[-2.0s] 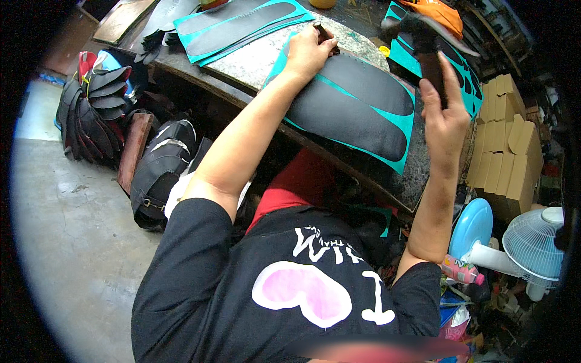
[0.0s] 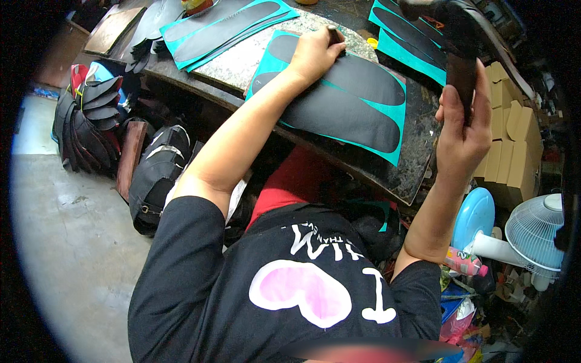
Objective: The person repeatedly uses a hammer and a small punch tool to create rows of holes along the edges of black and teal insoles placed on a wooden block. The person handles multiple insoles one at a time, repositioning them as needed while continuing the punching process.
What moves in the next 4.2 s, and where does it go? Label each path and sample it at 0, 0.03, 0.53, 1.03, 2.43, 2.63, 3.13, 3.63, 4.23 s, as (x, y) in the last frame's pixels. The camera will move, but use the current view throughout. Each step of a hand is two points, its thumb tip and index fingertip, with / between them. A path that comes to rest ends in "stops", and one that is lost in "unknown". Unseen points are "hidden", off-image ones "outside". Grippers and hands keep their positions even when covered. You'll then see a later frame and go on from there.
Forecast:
claw hammer with wooden handle: (461, 53) (464, 54) (419, 77) (446, 32) (395, 59) (430, 40) (412, 67) (437, 24) (443, 33)
small metal punch tool: (336, 37) (339, 38) (299, 10) (313, 30) (321, 33) (327, 35) (300, 14) (312, 30) (322, 32)
left hand: (344, 43)/(339, 40) (347, 45)/(341, 40) (309, 13)/(307, 11) (322, 36)/(316, 32) (332, 35)/(329, 35) (337, 38)/(333, 37) (315, 16)/(312, 16) (321, 35)/(314, 32) (331, 38)/(327, 32)
right hand: (433, 84)/(454, 58) (430, 83)/(454, 57) (415, 100)/(426, 82) (418, 71)/(441, 39) (395, 76)/(406, 56) (424, 74)/(439, 49) (410, 88)/(421, 69) (420, 65)/(438, 35) (419, 64)/(440, 37)

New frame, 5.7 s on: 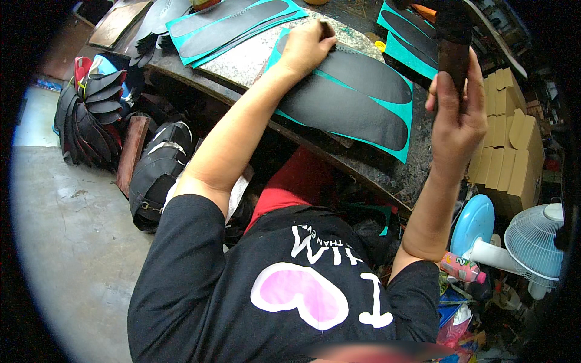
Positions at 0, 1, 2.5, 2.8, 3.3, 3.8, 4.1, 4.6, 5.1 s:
claw hammer with wooden handle: (454, 40) (422, 69) (406, 99) (405, 113) (404, 90) (452, 72) (404, 83) (392, 75) (384, 50)
small metal punch tool: (327, 31) (319, 30) (263, 38) (256, 56) (307, 51) (323, 56) (307, 52) (315, 56) (320, 58)
teal sheet with two black insoles: (341, 90) (341, 90) (328, 78) (330, 80) (317, 76) stops
left hand: (337, 38)/(329, 32) (331, 32)/(324, 31) (272, 36)/(271, 37) (267, 54)/(263, 52) (313, 53)/(309, 51) (328, 64)/(324, 58) (318, 52)/(314, 51) (325, 58)/(319, 54) (329, 61)/(323, 58)
right hand: (430, 73)/(453, 46) (418, 90)/(429, 73) (402, 120)/(408, 115) (402, 134)/(411, 126) (401, 115)/(410, 98) (422, 100)/(442, 65) (405, 107)/(416, 82) (395, 90)/(403, 66) (393, 75)/(399, 44)

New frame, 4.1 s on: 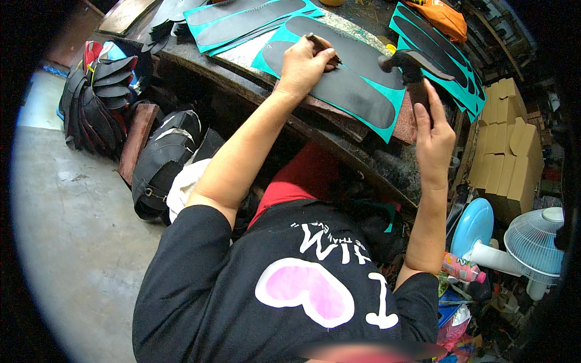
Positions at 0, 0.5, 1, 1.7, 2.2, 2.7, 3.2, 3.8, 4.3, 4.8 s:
claw hammer with wooden handle: (415, 83) (404, 75) (400, 50) (442, 85) (450, 98) (423, 115) (416, 125) (415, 124) (501, 138) (427, 126)
small metal punch tool: (323, 49) (330, 54) (335, 55) (341, 58) (345, 61) (318, 41) (332, 53) (348, 64) (362, 71) (317, 41)
left hand: (334, 50)/(329, 49) (341, 56)/(335, 52) (343, 59)/(337, 56) (347, 60)/(344, 58) (355, 63)/(350, 60) (330, 41)/(327, 38) (340, 57)/(334, 53) (356, 68)/(351, 63) (369, 80)/(364, 72) (328, 43)/(325, 39)
right hand: (415, 106)/(426, 82) (407, 89)/(415, 67) (407, 73)/(414, 46) (439, 114)/(450, 90) (446, 126)/(460, 104) (422, 133)/(430, 116) (415, 142)/(425, 124) (415, 142)/(423, 125) (473, 153)/(492, 128) (425, 145)/(432, 127)

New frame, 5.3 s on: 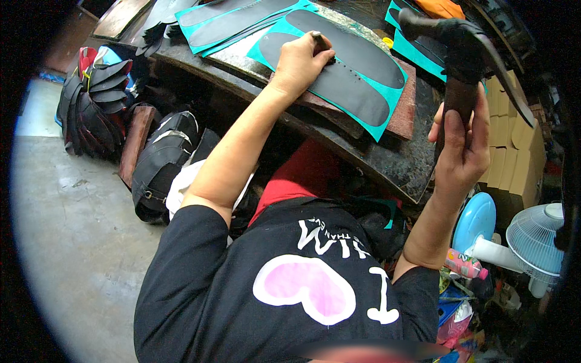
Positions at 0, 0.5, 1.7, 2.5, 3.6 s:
claw hammer with wooden handle: (462, 80) (453, 75) (476, 113) (418, 103) (473, 97)
small metal punch tool: (323, 46) (328, 48) (350, 59) (332, 48) (337, 51)
left hand: (335, 51)/(328, 45) (337, 53)/(332, 49) (355, 67)/(353, 56) (345, 52)/(340, 46) (346, 59)/(341, 53)
right hand: (440, 110)/(463, 80) (441, 107)/(459, 81) (443, 126)/(471, 103) (415, 123)/(427, 101) (439, 116)/(464, 90)

